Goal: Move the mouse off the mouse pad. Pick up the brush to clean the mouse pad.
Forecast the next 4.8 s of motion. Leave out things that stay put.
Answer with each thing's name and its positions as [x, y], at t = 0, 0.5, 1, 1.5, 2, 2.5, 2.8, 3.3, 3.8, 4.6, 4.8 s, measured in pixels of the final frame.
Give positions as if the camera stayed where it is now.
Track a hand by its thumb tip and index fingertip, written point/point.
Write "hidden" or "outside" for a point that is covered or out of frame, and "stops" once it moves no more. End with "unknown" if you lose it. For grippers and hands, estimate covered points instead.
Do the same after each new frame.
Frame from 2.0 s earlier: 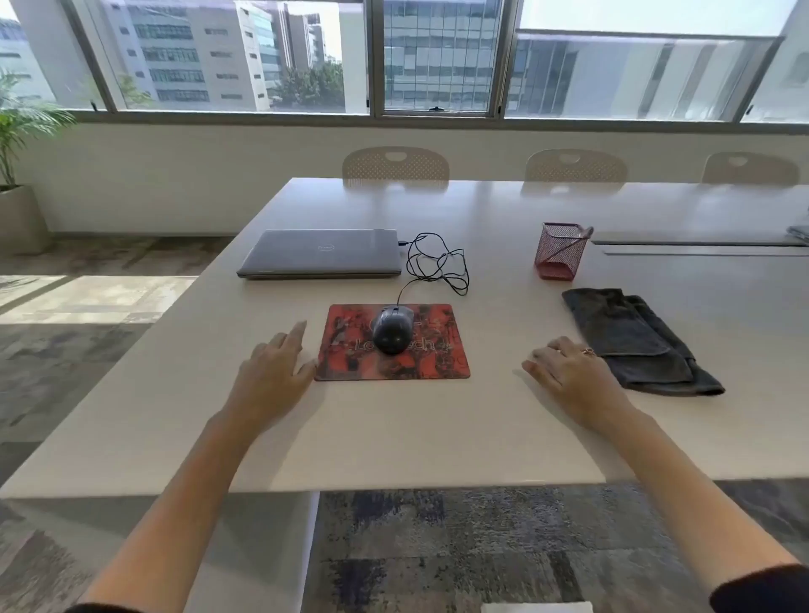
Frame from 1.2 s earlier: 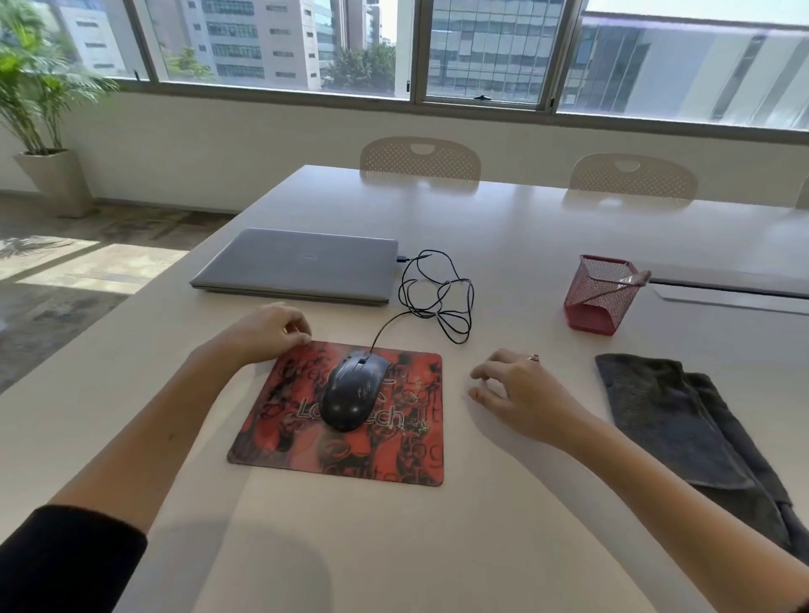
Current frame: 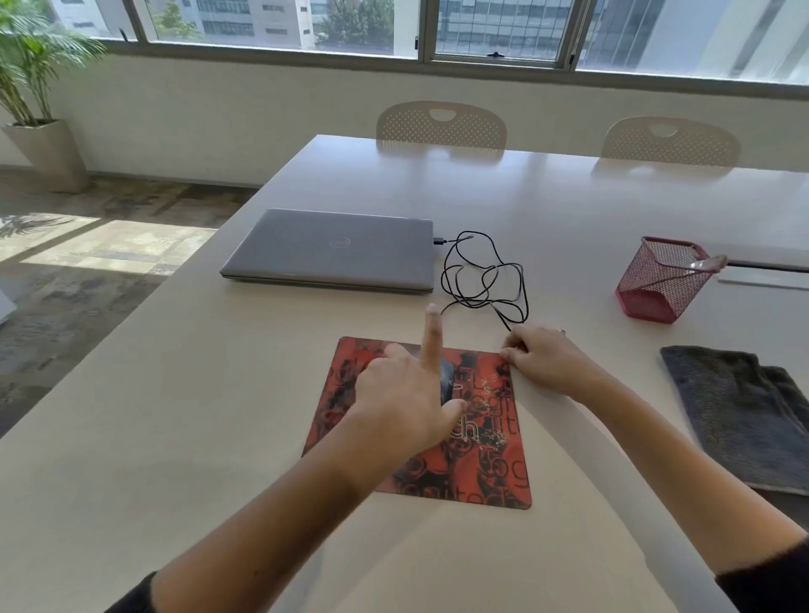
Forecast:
black wired computer mouse: [430, 384] [352, 338] [274, 337] stops
small wooden-handled brush: [693, 272] [693, 272] [693, 272] [693, 272] [693, 272] [717, 254] [701, 254] [746, 200] [574, 322] [462, 410] [490, 427]
left hand: [470, 390]/[438, 295] [374, 340]/[332, 280] [296, 337]/[250, 290] [387, 298]/[362, 259] [662, 285]/[627, 226] [680, 281]/[648, 235] [677, 282]/[650, 237] [670, 263]/[620, 187] [430, 372]/[438, 338] [408, 560]/[382, 497] [417, 544]/[388, 498]
right hand: [502, 347]/[503, 354] [496, 347]/[498, 347] [496, 349]/[499, 347] [497, 349]/[501, 341] [725, 235]/[732, 228] [671, 266]/[696, 266] [685, 257]/[713, 252] [715, 200]/[730, 213] [551, 344]/[556, 344] [447, 402]/[441, 417] [479, 417]/[471, 433]

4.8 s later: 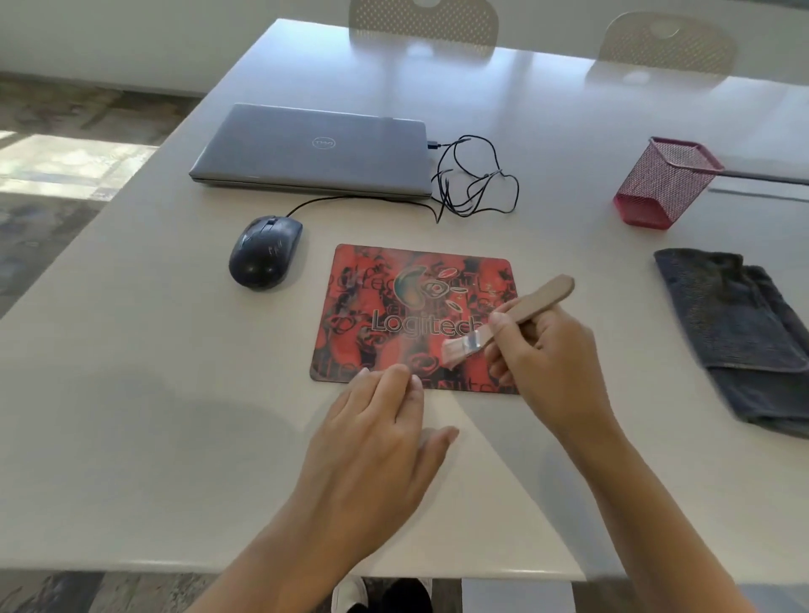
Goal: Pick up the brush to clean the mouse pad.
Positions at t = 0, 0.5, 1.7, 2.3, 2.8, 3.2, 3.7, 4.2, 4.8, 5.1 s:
small wooden-handled brush: [508, 320] [509, 306] [507, 306] [523, 298] [490, 310] [473, 276] [491, 264] [498, 214] [467, 220] [448, 210]
left hand: [442, 425]/[406, 392] [432, 424]/[412, 384] [350, 371]/[319, 289] [346, 364]/[324, 285] [347, 366]/[325, 286] [347, 367]/[325, 288] [349, 366]/[325, 289] [349, 367]/[325, 290] [348, 368]/[325, 287] [355, 370]/[331, 290]
right hand: [496, 312]/[488, 327] [493, 300]/[486, 315] [504, 295]/[496, 308] [501, 294]/[491, 306] [479, 305]/[472, 317] [466, 273]/[457, 286] [488, 259]/[483, 268] [492, 217]/[489, 225] [463, 228]/[458, 235] [448, 224]/[441, 233]

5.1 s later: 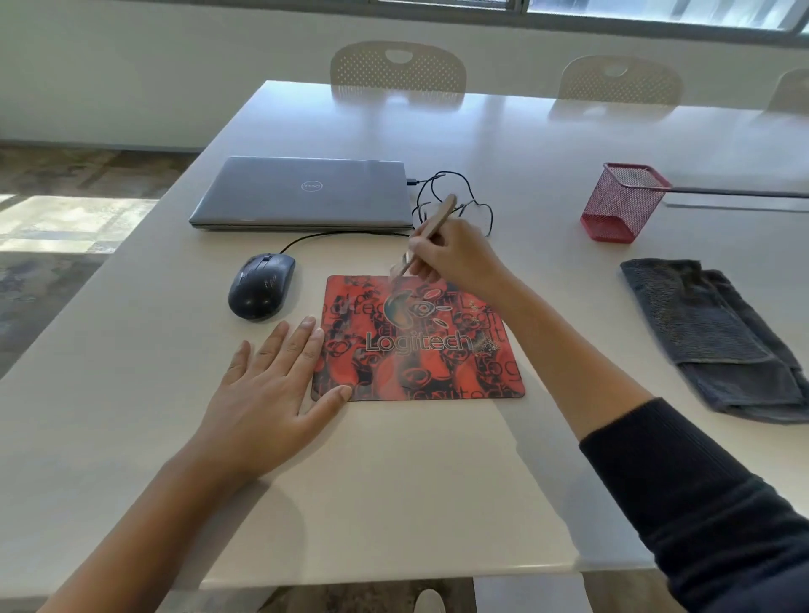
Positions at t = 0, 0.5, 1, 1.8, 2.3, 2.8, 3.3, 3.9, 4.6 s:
small wooden-handled brush: [425, 235] [479, 234] [516, 238] [507, 244] [488, 246] [473, 266] [475, 273] [469, 258] [509, 274]
right hand: [424, 247]/[419, 256] [474, 240]/[474, 248] [511, 233]/[509, 243] [501, 245]/[499, 258] [483, 255]/[477, 265] [473, 276]/[466, 287] [471, 282]/[468, 296] [457, 270]/[457, 281] [499, 286]/[500, 292]

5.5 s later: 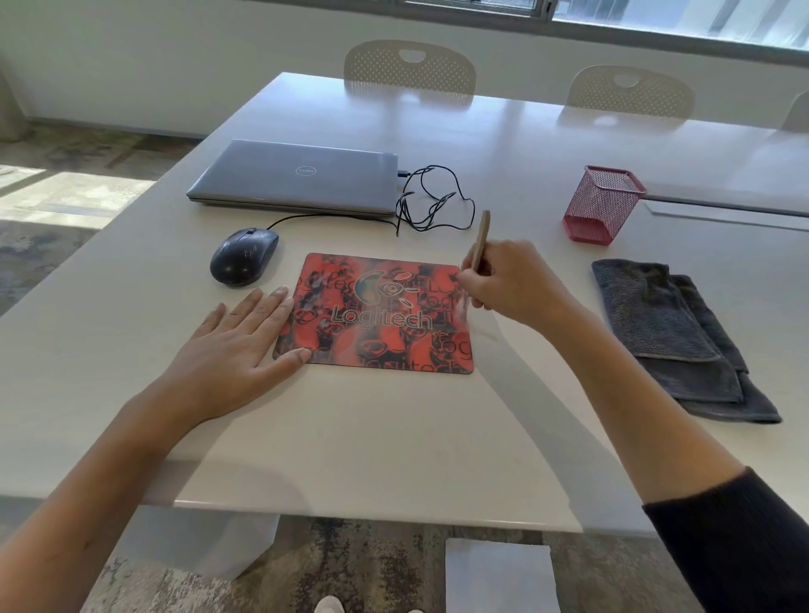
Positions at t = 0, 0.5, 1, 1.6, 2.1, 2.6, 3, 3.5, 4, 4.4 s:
small wooden-handled brush: [475, 262] [474, 267] [444, 293] [486, 295] [479, 321] [511, 312] [506, 290] [502, 275] [504, 268] [502, 253]
left hand: [303, 348]/[290, 286] [302, 347]/[289, 287] [303, 349]/[290, 286] [305, 347]/[290, 287] [304, 349]/[290, 288] [303, 348]/[290, 286] [302, 349]/[289, 288] [303, 348]/[290, 287] [312, 338]/[293, 282] [433, 301]/[438, 260]
right hand: [468, 272]/[465, 281] [457, 280]/[451, 288] [431, 298]/[430, 307] [473, 299]/[470, 313] [472, 327]/[467, 340] [503, 315]/[493, 324] [496, 294]/[489, 305] [484, 285]/[478, 293] [494, 273]/[486, 281] [488, 259]/[489, 269]

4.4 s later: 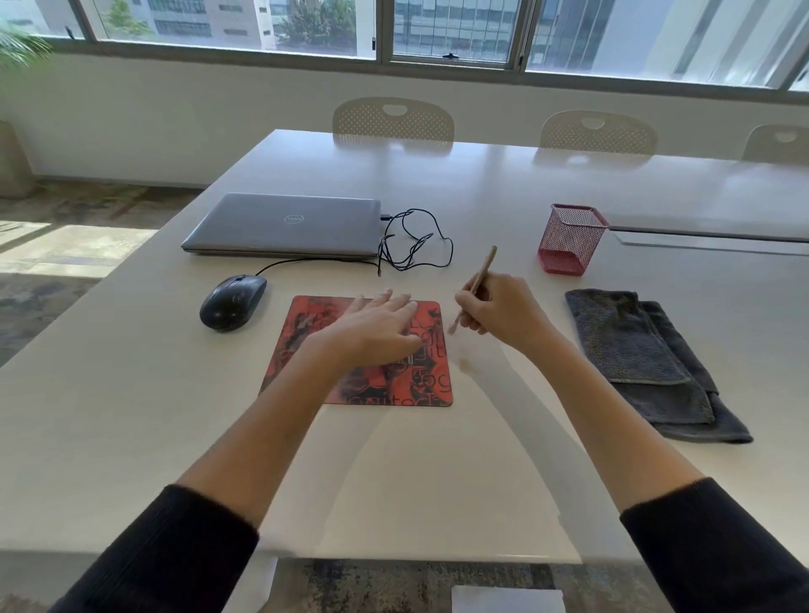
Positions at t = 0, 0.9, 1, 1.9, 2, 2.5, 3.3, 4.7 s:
small wooden-handled brush: [474, 288] [469, 270] [471, 271] [438, 279] [442, 269] [443, 289] [451, 300] [475, 344]
red and black Logitech mouse pad: [362, 350] [362, 350] [362, 350] [344, 353] stops
left hand: [412, 337]/[416, 297] [418, 302]/[413, 298] [418, 303]/[415, 299] [395, 303]/[391, 298] [395, 303]/[391, 298] [394, 303]/[390, 300] [386, 316]/[397, 300] [386, 317]/[397, 300]
right hand: [461, 295]/[462, 304] [446, 269]/[454, 290] [449, 267]/[455, 290] [429, 285]/[435, 301] [431, 277]/[437, 295] [430, 293]/[436, 316] [429, 304]/[438, 332] [453, 337]/[457, 365]

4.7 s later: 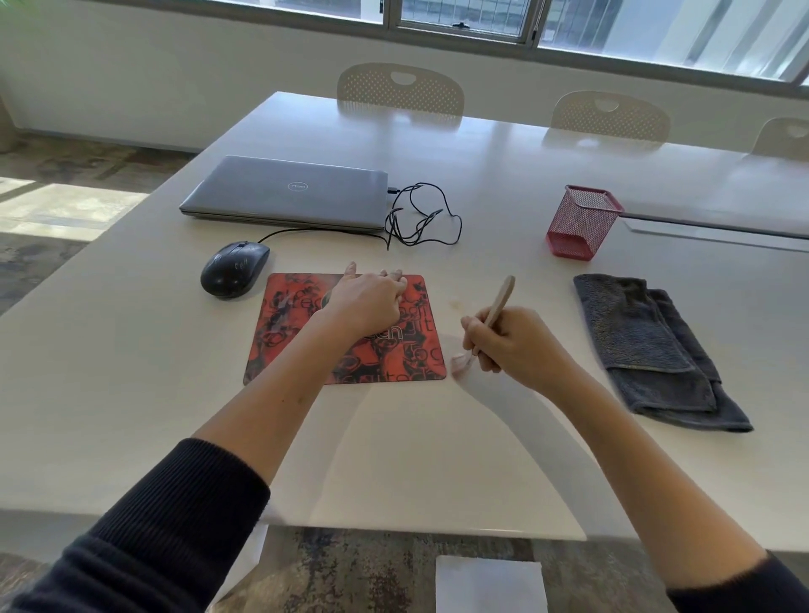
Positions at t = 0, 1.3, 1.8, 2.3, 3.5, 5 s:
small wooden-handled brush: [487, 324] [450, 271] [430, 266] [400, 281] [419, 248] [452, 289]
left hand: [393, 293]/[404, 276] [417, 395]/[422, 365] [415, 397]/[409, 371] [365, 409]/[352, 395] [419, 381]/[388, 338] [426, 362]/[386, 357]
right hand: [464, 316]/[467, 345] [442, 271]/[444, 277] [416, 266]/[419, 279] [385, 287]/[389, 299] [412, 252]/[408, 258] [451, 294]/[446, 300]

